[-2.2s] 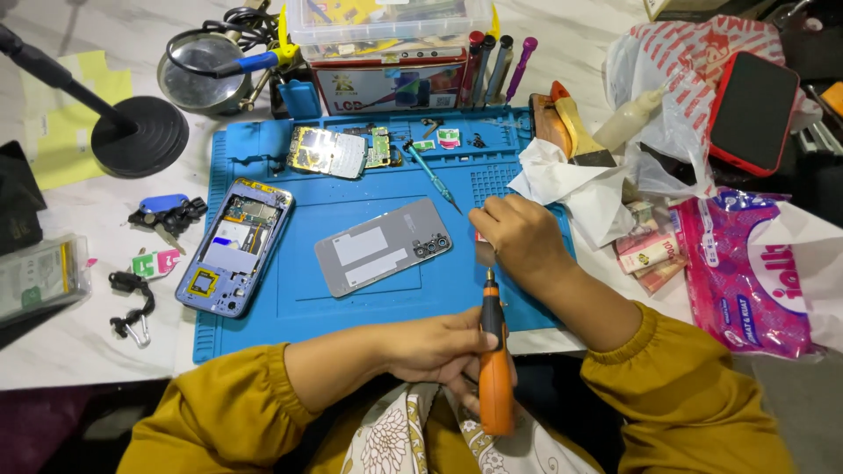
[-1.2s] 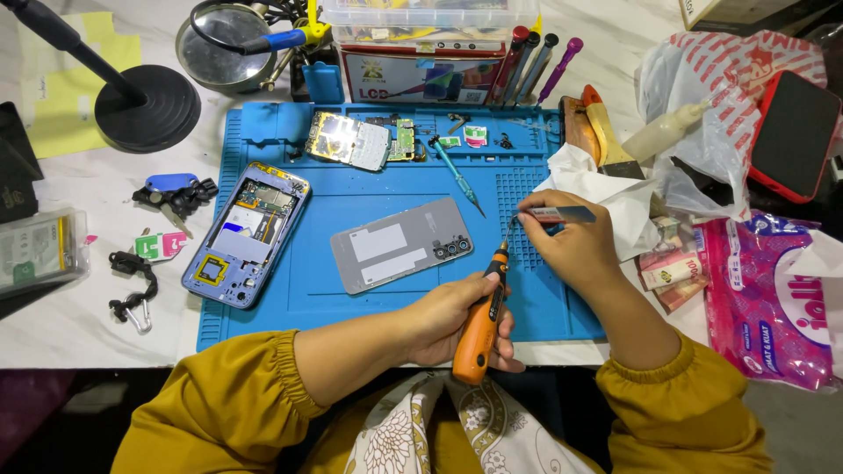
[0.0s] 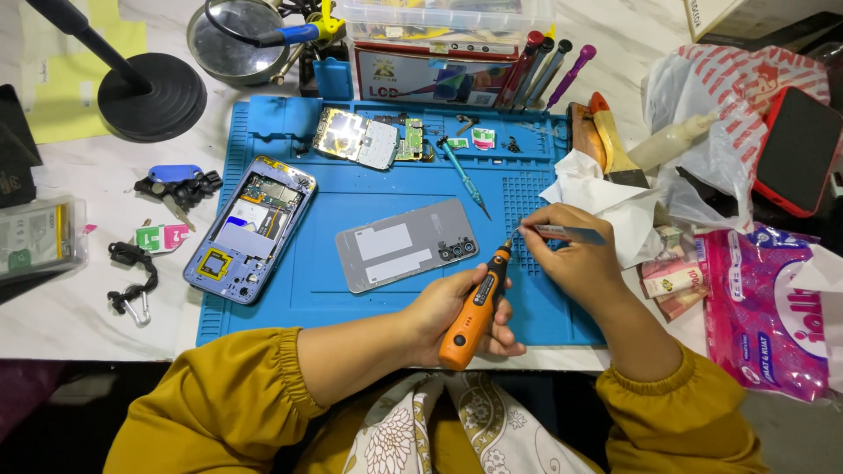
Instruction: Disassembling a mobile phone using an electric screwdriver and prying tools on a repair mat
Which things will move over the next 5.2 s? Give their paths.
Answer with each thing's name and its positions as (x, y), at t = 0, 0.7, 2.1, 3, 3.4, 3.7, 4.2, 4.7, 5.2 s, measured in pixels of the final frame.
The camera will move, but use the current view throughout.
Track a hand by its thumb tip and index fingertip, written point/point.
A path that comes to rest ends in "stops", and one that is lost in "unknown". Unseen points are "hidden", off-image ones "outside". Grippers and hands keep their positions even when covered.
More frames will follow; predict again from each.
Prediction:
flat metal prying blade with label: (564, 233) (513, 272) (577, 225) (546, 251) (513, 276) (538, 254) (580, 217) (540, 235) (533, 238)
right hand: (521, 226)/(522, 226) (515, 227)/(514, 244) (533, 214)/(536, 213) (525, 225)/(522, 238) (524, 223)/(515, 246) (524, 218)/(519, 233) (539, 207)/(542, 208) (524, 222)/(519, 227) (526, 226)/(521, 225)

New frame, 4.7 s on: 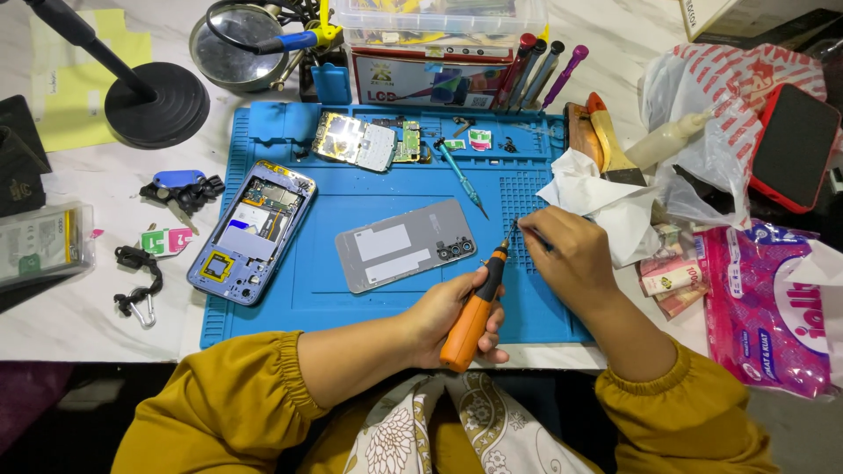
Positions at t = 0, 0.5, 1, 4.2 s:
orange and black electric rotary tool: (476, 309) (488, 309) (481, 305) (492, 296)
flat metal prying blade with label: (540, 237) (533, 240) (571, 230) hidden
left hand: (487, 272)/(503, 294) (496, 270)/(509, 296) (497, 273)/(508, 282) (518, 290)/(522, 274)
right hand: (524, 224)/(518, 230) (526, 228)/(521, 227) (537, 217)/(535, 214) (596, 188)/(593, 173)

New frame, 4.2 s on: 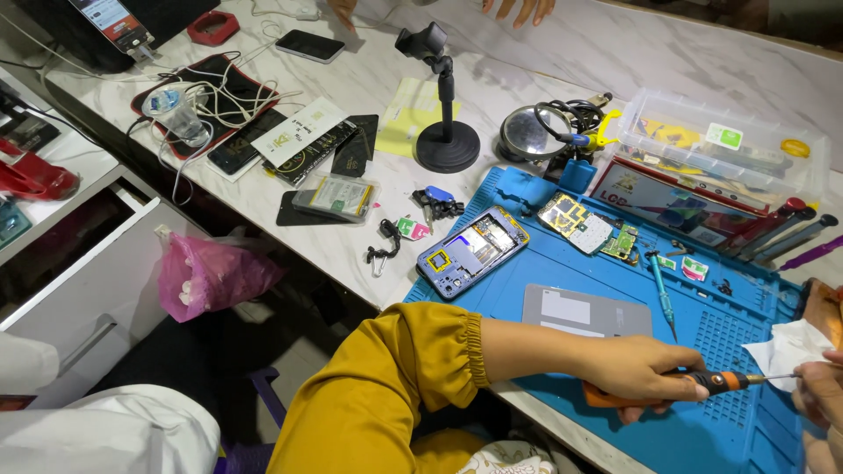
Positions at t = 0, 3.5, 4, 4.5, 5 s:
orange and black electric rotary tool: (665, 387) (678, 390) (678, 389) (677, 390) (696, 399)
left hand: (703, 390)/(703, 387) (711, 395)/(714, 388) (709, 394)/(716, 383) (710, 389)/(705, 391) (726, 401)/(718, 402)

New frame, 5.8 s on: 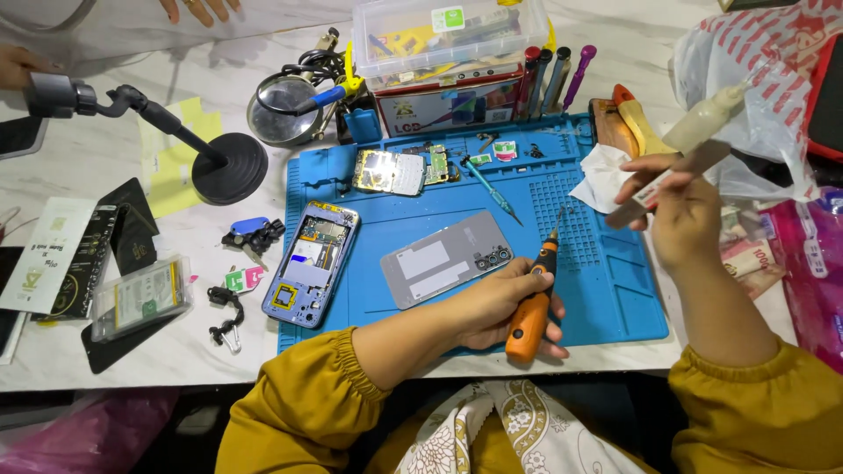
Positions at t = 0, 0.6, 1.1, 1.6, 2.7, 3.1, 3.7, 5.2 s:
flat metal prying blade with label: (666, 183) (597, 212) (582, 228) (560, 252) (594, 209) (588, 218) hidden (610, 207)
left hand: (552, 272)/(542, 280) (549, 273)/(557, 275) (546, 272)/(556, 276) (542, 274)/(554, 277) (539, 285)/(550, 283) (541, 279)/(532, 287) (545, 275)/(540, 282) (537, 283)/(545, 283)
right hand: (671, 161)/(627, 169) (577, 207)/(570, 205) (571, 210)/(563, 214) (556, 222)/(557, 229) (568, 207)/(565, 204) (560, 220)/(557, 215) (559, 236)/(553, 231) (583, 202)/(583, 199)

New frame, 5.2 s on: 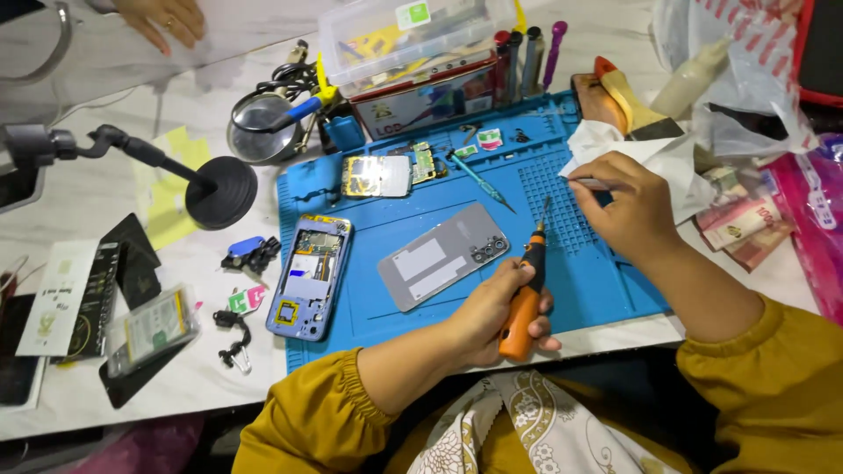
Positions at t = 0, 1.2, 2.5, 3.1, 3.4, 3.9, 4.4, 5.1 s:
orange and black electric rotary tool: (526, 296) (520, 296) (523, 307) (519, 305) (520, 304) (520, 312) (514, 303) (513, 303)
flat metal prying blade with label: (599, 183) (558, 249) (579, 215) (566, 256) (564, 256) (562, 256) (573, 225) (552, 269)
left hand: (535, 269)/(544, 268) (522, 265)/(544, 275) (520, 273)/(550, 282) (519, 270)/(550, 279) (520, 271)/(550, 282) (519, 279)/(548, 291) (513, 269)/(540, 278) (511, 270)/(540, 279)
right hand: (572, 181)/(570, 178) (548, 198)/(552, 226) (555, 207)/(562, 215) (536, 234)/(559, 254) (543, 209)/(562, 238) (549, 206)/(559, 232) (550, 207)/(552, 219) (536, 215)/(538, 235)

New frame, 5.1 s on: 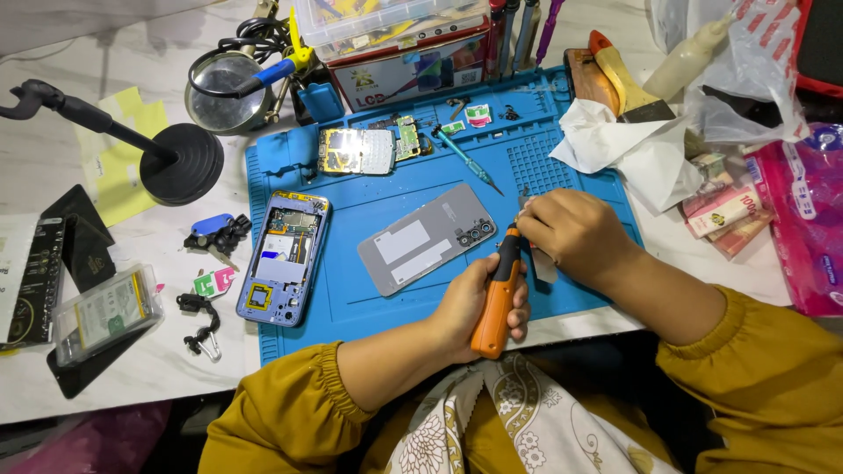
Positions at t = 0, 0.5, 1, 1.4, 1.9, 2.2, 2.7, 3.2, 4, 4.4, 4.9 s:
orange and black electric rotary tool: (499, 292) (499, 293) (498, 292) (498, 290) (410, 221) (389, 205) (375, 202) (406, 215) (423, 201) stops
flat metal prying blade with label: (541, 259) (580, 188) (557, 218) (593, 212) (582, 200) (591, 195) (571, 215) (559, 215) (564, 146) (553, 179) (544, 195)
left hand: (498, 259)/(528, 268) (497, 260)/(527, 269) (497, 259)/(526, 269) (515, 259)/(523, 265) (405, 179)/(422, 179) (376, 163)/(395, 165) (362, 161)/(379, 167) (402, 166)/(411, 160) (455, 173)/(431, 157) (456, 173)/(436, 148) (465, 183)/(439, 152)
right hand: (527, 203)/(529, 224) (547, 181)/(551, 184) (532, 199)/(532, 210) (550, 195)/(557, 194) (534, 207)/(541, 201) (545, 195)/(555, 195) (539, 221)/(538, 208) (531, 221)/(531, 217) (515, 148)/(512, 135) (520, 176)/(519, 156) (512, 192)/(509, 170)

